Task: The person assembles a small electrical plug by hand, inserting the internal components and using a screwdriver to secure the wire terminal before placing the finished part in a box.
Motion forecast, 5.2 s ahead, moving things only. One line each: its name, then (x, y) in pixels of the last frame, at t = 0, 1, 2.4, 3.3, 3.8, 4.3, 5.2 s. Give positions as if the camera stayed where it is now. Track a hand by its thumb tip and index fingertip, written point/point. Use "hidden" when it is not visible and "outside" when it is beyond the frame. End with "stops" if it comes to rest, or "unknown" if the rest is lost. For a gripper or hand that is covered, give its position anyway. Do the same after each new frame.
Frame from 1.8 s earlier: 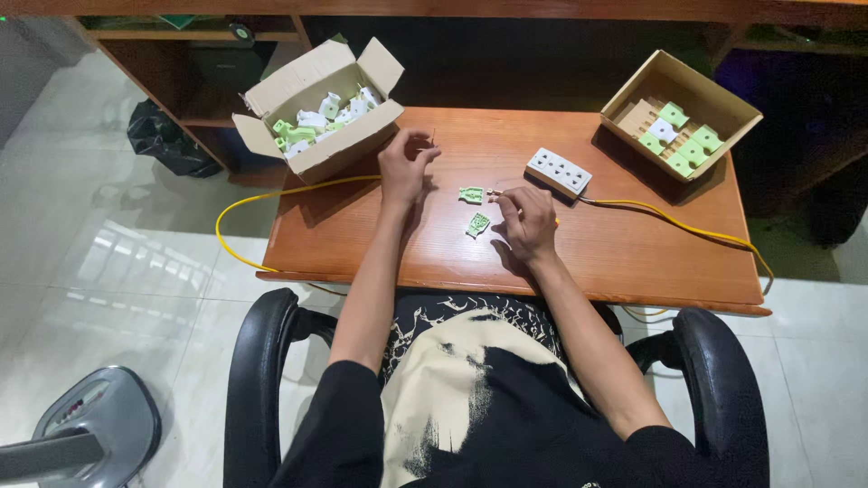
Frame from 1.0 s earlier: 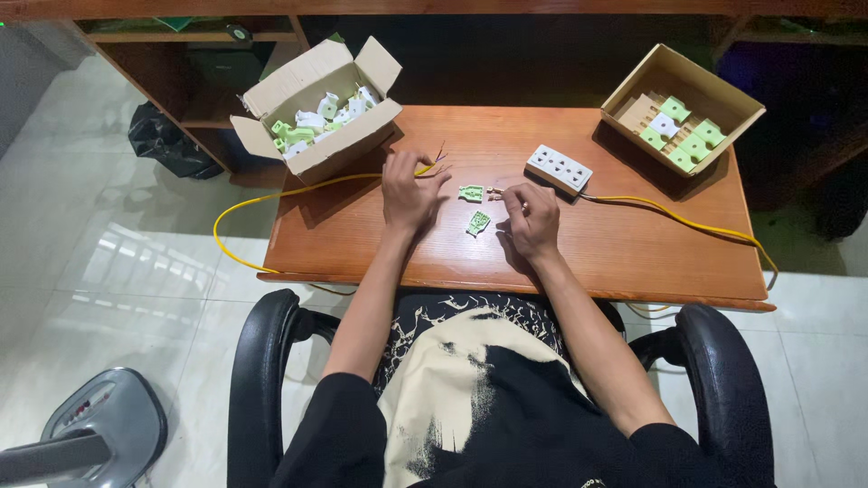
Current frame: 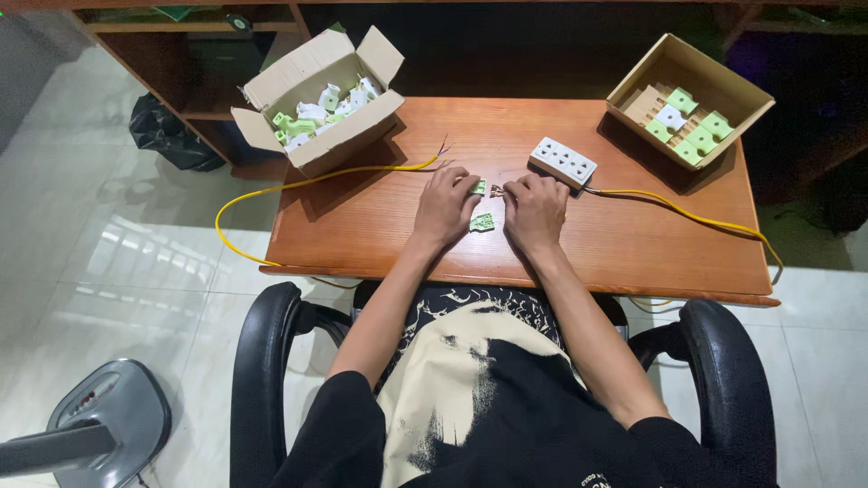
orange and yellow screwdriver: (560, 212) (560, 212) (560, 212) (543, 197) (531, 202) stops
right hand: (504, 193)/(504, 190) (507, 187)/(509, 186) (488, 196)/(490, 195) (547, 189)/(543, 190) (528, 197)/(523, 196) (534, 194)/(533, 189) (538, 189)/(549, 198)

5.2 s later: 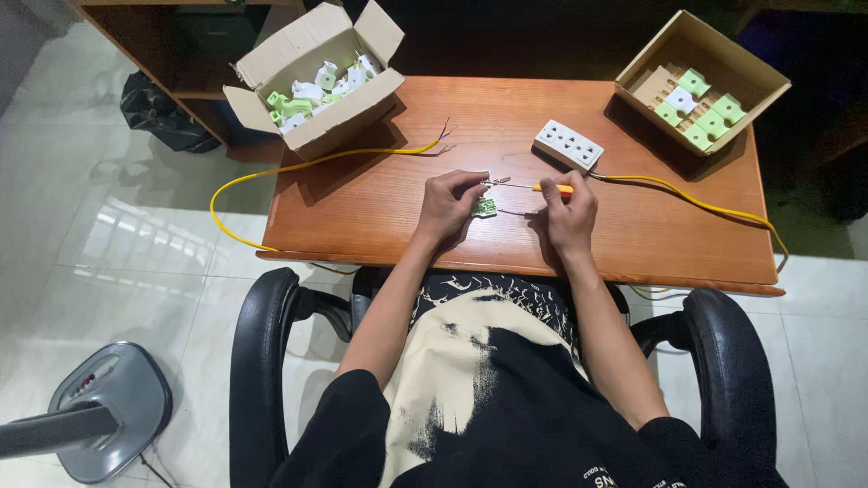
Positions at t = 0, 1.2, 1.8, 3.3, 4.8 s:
orange and yellow screwdriver: (538, 187) (539, 186) (540, 188) (529, 172) (522, 160)
metal plug prong: (488, 183) (488, 183) (486, 184) (485, 191) (494, 204)
left hand: (487, 187)/(490, 175) (488, 188)/(490, 177) (487, 188)/(490, 180) (487, 195)/(488, 182) (482, 218)/(486, 201)
right hand: (540, 176)/(551, 185) (531, 185)/(551, 177) (529, 186)/(551, 179) (529, 183)/(537, 169) (504, 184)/(505, 182)

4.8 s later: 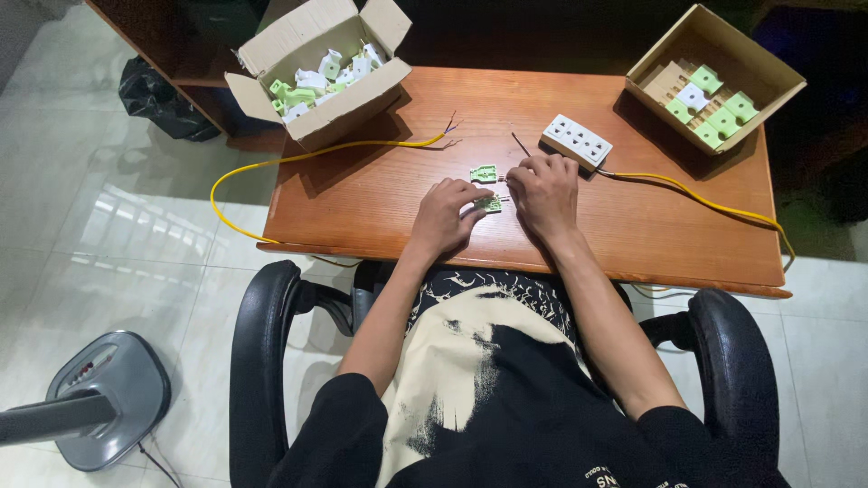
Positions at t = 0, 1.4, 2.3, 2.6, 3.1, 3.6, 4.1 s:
orange and yellow screwdriver: (529, 155) (537, 163) (533, 172) stops
metal plug prong: (503, 178) (481, 167) (480, 163) (479, 166) stops
left hand: (486, 213)/(491, 196) (485, 173)/(482, 157) (484, 169)/(480, 156) (485, 172)/(482, 159) (487, 176)/(485, 163) stops
right hand: (510, 179)/(511, 177) (548, 167)/(543, 160) (541, 169)/(534, 166) (556, 168)/(549, 157) (540, 168)/(549, 181) stops

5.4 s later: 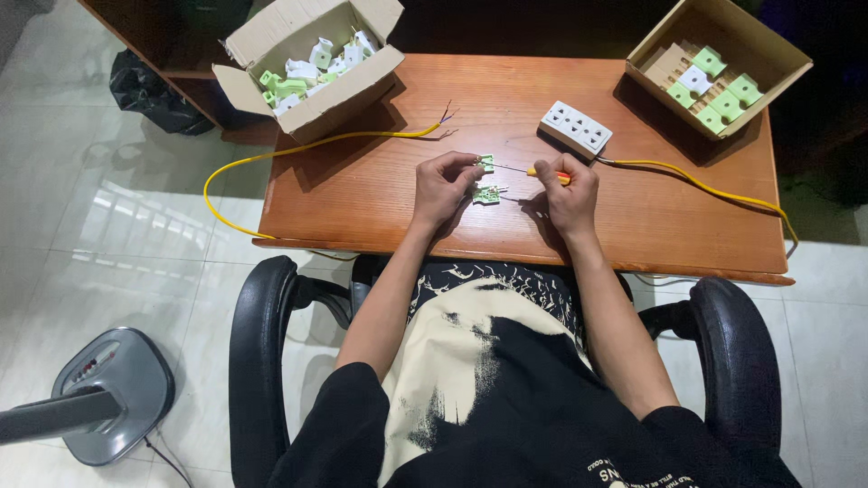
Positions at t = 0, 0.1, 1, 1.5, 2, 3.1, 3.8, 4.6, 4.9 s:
green plug cover half: (486, 163) (486, 163) (486, 163) (486, 163) (486, 163) (486, 163) (481, 162) (472, 162) (468, 172)
orange and yellow screwdriver: (532, 172) (532, 173) (531, 154) stops
metal plug prong: (479, 161) (479, 161) (495, 182) (504, 198) (500, 197) hidden (504, 214) (507, 194) (501, 197)
left hand: (483, 170)/(481, 155) (482, 170)/(480, 156) (493, 188)/(491, 175) (477, 174)/(477, 152) (495, 193)/(497, 168) (491, 207)/(500, 177) (480, 172)/(482, 151) (461, 164)/(470, 157) (460, 184)/(468, 166)
right hand: (533, 158)/(542, 179) (534, 159)/(542, 182) (494, 189)/(494, 176) (507, 197)/(508, 194) (512, 198)/(505, 198) (503, 201)/(491, 195) (521, 188)/(508, 172) (512, 192)/(509, 191) (511, 190)/(502, 192)

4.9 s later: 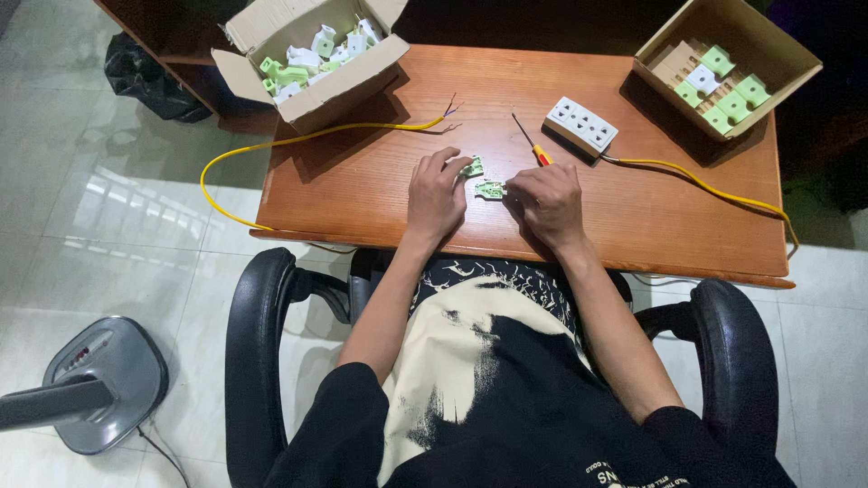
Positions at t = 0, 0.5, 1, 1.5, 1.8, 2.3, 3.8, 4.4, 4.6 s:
green plug cover half: (472, 167) (473, 164) (473, 164) (473, 164) (473, 164) hidden (474, 157) (495, 190) (490, 191)
left hand: (463, 178)/(471, 160) (489, 197)/(489, 192) (490, 198)/(491, 196) (490, 198)/(491, 196) (485, 188)/(489, 181) (489, 172)/(486, 172) (468, 169)/(471, 143) (495, 195)/(492, 179) (502, 204)/(493, 178)
right hand: (515, 186)/(505, 187) (508, 192)/(505, 191) (512, 192)/(506, 192) (515, 197)/(507, 193) (517, 200)/(503, 196) (517, 199)/(504, 191) (528, 178)/(535, 179) stops

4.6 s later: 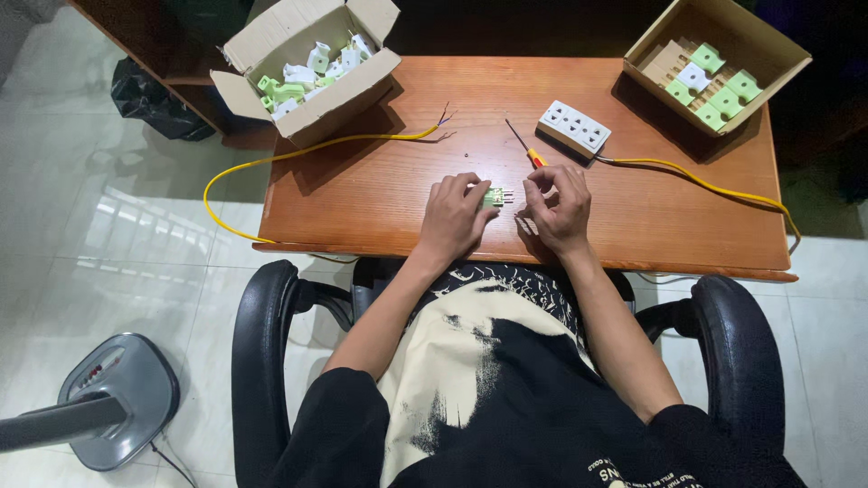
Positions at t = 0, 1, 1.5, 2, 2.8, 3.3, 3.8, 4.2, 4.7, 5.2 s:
green plug cover half: (486, 197) (464, 189) (494, 193) (494, 193) (502, 183) (508, 185) (521, 171) (512, 153) (504, 146) (503, 144)
green plug base half: (494, 198) (494, 198) (496, 197) (494, 197) (502, 187) (508, 188) (521, 175) (512, 157) (504, 150) (503, 149)
metal plug prong: (507, 192) (507, 192) (509, 196) (508, 195) (498, 171) (505, 173) (510, 154) (514, 138) (504, 132) (501, 135)
metal plug prong: (507, 201) (507, 201) (507, 204) (506, 203) (506, 171) (513, 171) (518, 154) (522, 139) (512, 132) (509, 134)
tiny metal fastener: (467, 155) (467, 155) (467, 155) (467, 155) (467, 155) (467, 155) (465, 154) (464, 153) (490, 145) hidden
left hand: (498, 209)/(488, 183) (450, 194)/(451, 184) (481, 200)/(485, 183) (485, 210)/(496, 170) (511, 204)/(509, 181) (513, 203)/(508, 180) (491, 179)/(493, 153) (470, 151)/(464, 152) (491, 144)/(494, 147) (507, 158)/(503, 147)
right hand: (525, 179)/(531, 179) (527, 178)/(532, 180) (528, 177)/(533, 177) (528, 177)/(533, 177) (515, 185)/(520, 183) (512, 190)/(523, 180) (511, 182)/(519, 165) (502, 160)/(510, 142) (499, 154)/(507, 134) (501, 155)/(508, 135)

